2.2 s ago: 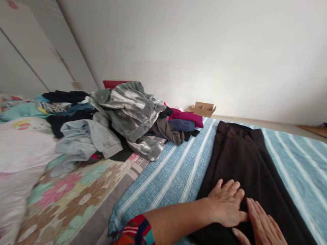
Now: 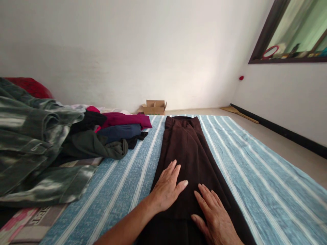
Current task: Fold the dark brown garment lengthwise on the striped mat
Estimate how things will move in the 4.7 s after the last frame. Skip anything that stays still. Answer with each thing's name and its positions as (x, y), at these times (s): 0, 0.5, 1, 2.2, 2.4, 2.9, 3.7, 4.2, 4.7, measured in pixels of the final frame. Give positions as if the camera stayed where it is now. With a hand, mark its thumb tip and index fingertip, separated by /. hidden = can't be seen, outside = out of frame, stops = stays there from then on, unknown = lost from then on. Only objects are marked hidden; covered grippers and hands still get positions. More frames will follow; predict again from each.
left hand: (186, 182)/(180, 166) (183, 156)/(174, 147) (195, 158)/(187, 146) (207, 155)/(200, 147) (207, 156)/(199, 147) unknown
right hand: (195, 214)/(195, 194) (194, 213)/(193, 194) (194, 213)/(192, 194) (187, 215)/(192, 193) (188, 216)/(191, 193) (188, 214)/(192, 193) stops

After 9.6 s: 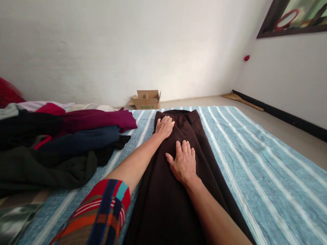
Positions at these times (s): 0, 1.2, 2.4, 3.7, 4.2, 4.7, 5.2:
left hand: (173, 123)/(173, 122) outside/(224, 226) outside outside/(201, 239) outside/(201, 238) outside/(201, 237) outside/(199, 235)
right hand: (168, 154)/(178, 142) (171, 154)/(179, 143) (171, 154)/(179, 143) outside/(206, 235) outside outside outside

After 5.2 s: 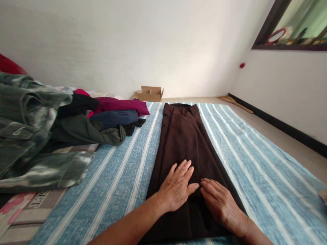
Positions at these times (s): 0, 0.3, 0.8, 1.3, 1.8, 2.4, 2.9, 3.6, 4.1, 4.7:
left hand: (199, 185)/(194, 169) (198, 184)/(194, 167) (199, 185)/(194, 166) (193, 182)/(193, 167) (195, 184)/(194, 167) (193, 184)/(193, 167) (193, 184)/(194, 167) (194, 185)/(193, 169) (187, 223)/(192, 198) (184, 240)/(192, 219)
right hand: (207, 196)/(199, 194) (207, 196)/(199, 195) (203, 204)/(198, 189) (201, 204)/(196, 190) (199, 208)/(192, 194) (195, 206)/(190, 200) (193, 209)/(190, 203) (195, 240)/(190, 207) (212, 236)/(192, 210) (212, 230)/(197, 211)

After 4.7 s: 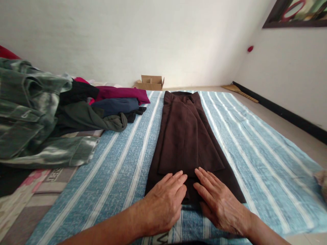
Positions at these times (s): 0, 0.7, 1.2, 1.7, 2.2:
left hand: (180, 208)/(188, 192) (181, 195)/(188, 184) (181, 184)/(186, 185) (178, 181)/(181, 186) (176, 184)/(183, 186)
right hand: (205, 202)/(193, 186) (200, 195)/(189, 181) (195, 192)/(185, 177) (188, 184)/(182, 171) (187, 183)/(181, 175)

